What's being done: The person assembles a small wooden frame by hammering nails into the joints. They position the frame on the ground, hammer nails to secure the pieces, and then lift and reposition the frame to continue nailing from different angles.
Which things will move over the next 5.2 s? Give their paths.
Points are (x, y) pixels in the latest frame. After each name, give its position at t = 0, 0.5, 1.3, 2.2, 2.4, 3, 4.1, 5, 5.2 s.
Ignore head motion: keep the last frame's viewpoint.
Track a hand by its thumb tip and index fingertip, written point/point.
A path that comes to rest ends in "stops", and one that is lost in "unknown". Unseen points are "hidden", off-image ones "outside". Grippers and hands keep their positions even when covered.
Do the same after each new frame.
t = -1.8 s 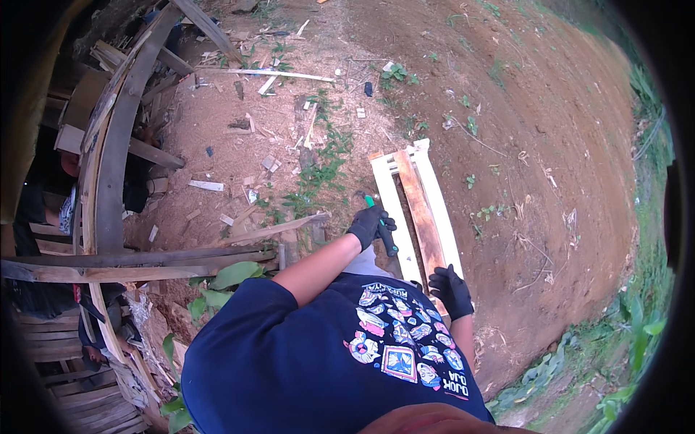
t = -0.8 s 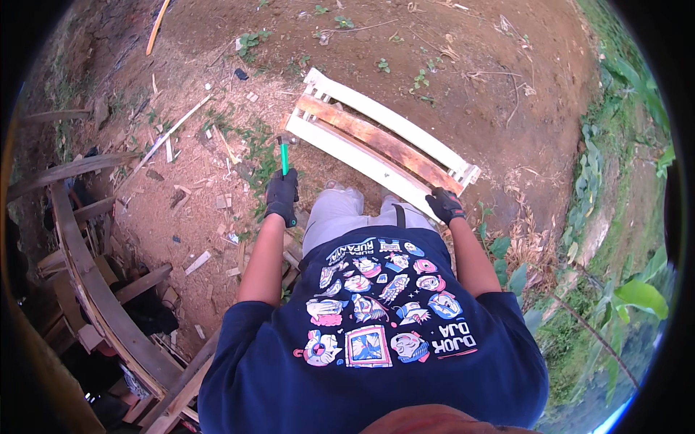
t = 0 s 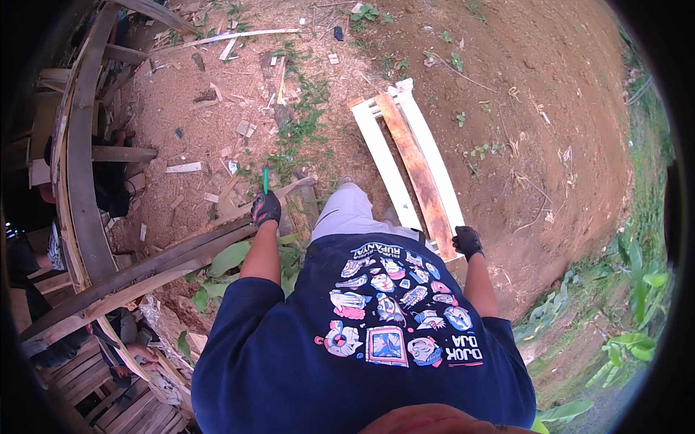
slatted wooden frame: (413, 168) (413, 168) (413, 168) (413, 168) (413, 168) (401, 166) (400, 165) (436, 107) (414, 84)
green-handled claw hammer: (266, 184) (262, 204) (272, 200) (258, 201) stops
left hand: (271, 190)/(268, 196) (257, 216)/(255, 205) (261, 209)/(262, 196) (272, 201)/(247, 177) (384, 212)/(379, 196) (368, 139)/(369, 152) (353, 105)/(362, 106) (396, 133)/(397, 134) (382, 124)/(382, 123)
right hand: (457, 229)/(454, 232) (458, 257)/(463, 254) (457, 261)/(462, 260) (446, 219)/(452, 230) (428, 193)/(442, 195) (410, 150)/(423, 159) (403, 95)/(403, 99) (487, 99)/(479, 105) (471, 88)/(463, 88)

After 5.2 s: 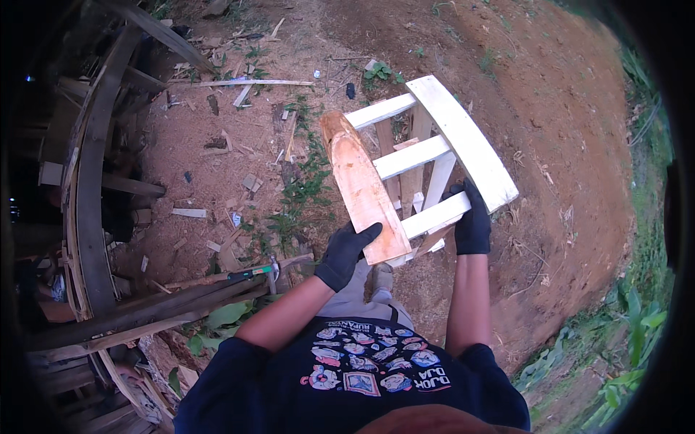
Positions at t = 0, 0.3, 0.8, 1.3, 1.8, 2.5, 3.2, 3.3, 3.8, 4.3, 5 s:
slatted wooden frame: (415, 171) (403, 180) (400, 176) (402, 175) (398, 176) stops
left hand: (377, 226)/(378, 220) (371, 236)/(369, 227) (367, 227)/(369, 225) (359, 206)/(360, 208) (321, 193)/(332, 194) (312, 168)/(310, 191) (316, 166)/(312, 191) (317, 166)/(312, 190) (294, 184)/(319, 184) (343, 191)/(333, 187) (335, 210)/(334, 213)
right hand: (469, 185)/(462, 183) (449, 207)/(440, 206) (453, 215)/(451, 213) (497, 190)/(507, 188) (450, 149)/(441, 156) (458, 149)/(443, 152) (445, 154)/(434, 154) stops

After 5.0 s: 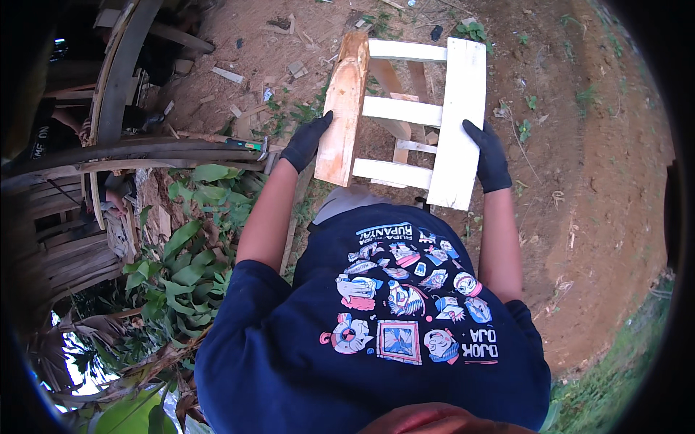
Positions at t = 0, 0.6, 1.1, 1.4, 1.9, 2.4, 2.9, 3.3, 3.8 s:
slatted wooden frame: (403, 117) (403, 118) (403, 115) (409, 111) (417, 114) (415, 110) (406, 127) stops
left hand: (332, 118)/(335, 121) (319, 152)/(323, 148) (319, 154)/(326, 153) (325, 138)/(317, 141) (362, 103)/(327, 87) (368, 108)/(325, 90) (366, 123)/(315, 107) stops
right hand: (467, 124)/(461, 118) (469, 123)/(462, 119) (468, 187)/(467, 180) (470, 199)/(458, 192) (485, 200)/(471, 194) (468, 157)/(460, 154) (464, 160)/(456, 156) (463, 163)/(456, 158) (483, 118)/(483, 116)

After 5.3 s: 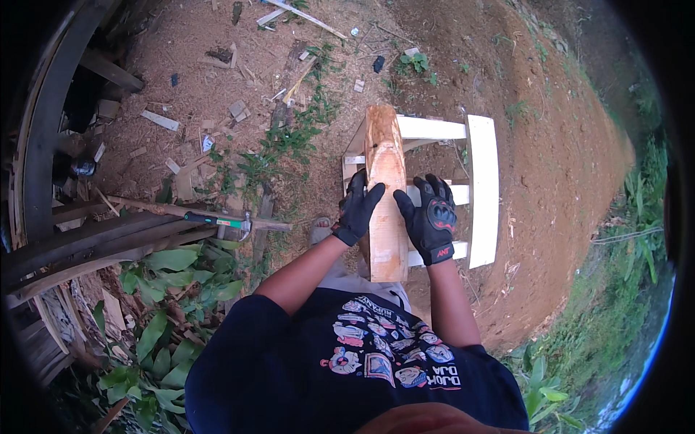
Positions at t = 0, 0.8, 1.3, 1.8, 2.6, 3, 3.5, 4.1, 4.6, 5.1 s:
slatted wooden frame: (421, 190) (446, 190) (448, 204) (446, 213) (444, 210) (450, 215) (451, 234) (455, 251) (485, 252) (484, 246)
left hand: (384, 187)/(374, 172) (452, 242)/(457, 220) (437, 218)/(437, 220) (476, 243)/(470, 246) (494, 229)/(499, 212) (422, 208)/(421, 201) (409, 229)/(420, 212) (406, 244)/(414, 227) (403, 233)/(405, 209) (437, 228)/(420, 190)
right hand: (401, 196)/(421, 180) (456, 245)/(488, 222) (437, 278)/(475, 253) (462, 290)/(494, 274) (493, 265)/(515, 252) (490, 267)/(513, 256) (514, 279)/(528, 272) (510, 310)/(513, 310) (467, 286)/(497, 279) (438, 273)/(474, 259)

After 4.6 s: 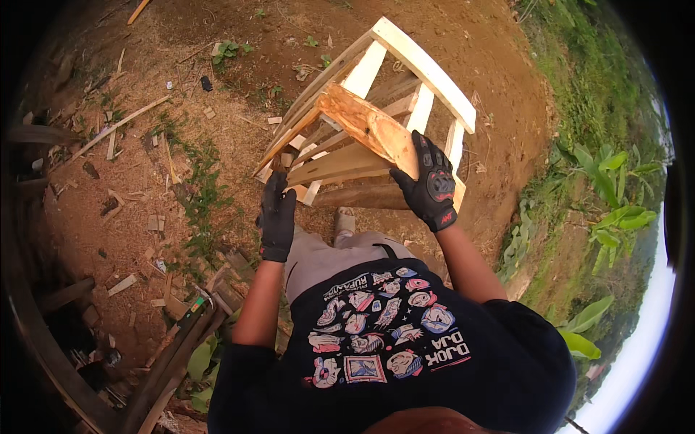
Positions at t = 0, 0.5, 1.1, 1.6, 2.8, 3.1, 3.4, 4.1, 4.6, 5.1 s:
slatted wooden frame: (375, 125) (347, 120) (307, 127) (282, 145) (281, 138) (280, 140) (280, 141) (290, 140) (295, 134) (281, 143)
left hand: (291, 191)/(275, 172) (288, 164)/(253, 153) (239, 160)/(215, 156) (175, 274)/(154, 273) unknown
right hand: (394, 171)/(418, 133) (343, 192)/(363, 145) (301, 192)/(294, 151) (278, 221)/(263, 181) (279, 204)/(261, 174) (275, 201)/(259, 172) (262, 194)/(255, 172) (280, 196)/(261, 167) (270, 195)/(254, 167) (240, 245)/(225, 217)

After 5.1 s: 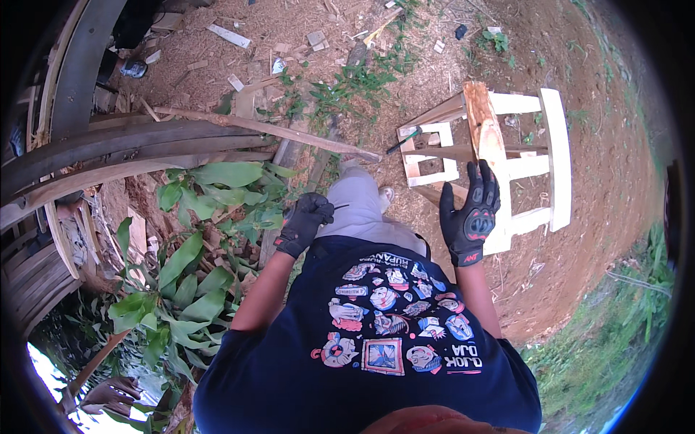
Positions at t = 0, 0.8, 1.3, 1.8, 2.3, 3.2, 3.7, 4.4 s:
slatted wooden frame: (497, 163) (487, 189) stops
green-handled claw hammer: (405, 140) (401, 139) (407, 143) (406, 144) (417, 146) (401, 148) (387, 150) (488, 238)
long thin wooden stick: (271, 129) (285, 184) (258, 198) (258, 198) (269, 183) (286, 158) (274, 134) (282, 141)
left hand: (326, 202)/(325, 203) (295, 117)/(295, 120) (252, 133)/(258, 135) (256, 131)/(263, 135) (274, 123)/(280, 132) (295, 118)/(295, 120) (302, 114)/(298, 116) (449, 85)/(443, 77)
right hand: (448, 185)/(471, 164) (389, 158)/(396, 160) (388, 152)/(393, 157) (395, 147)/(395, 154) (403, 152)/(405, 157) (420, 140)/(427, 139) (390, 170)/(392, 172) (468, 260)/(465, 251)

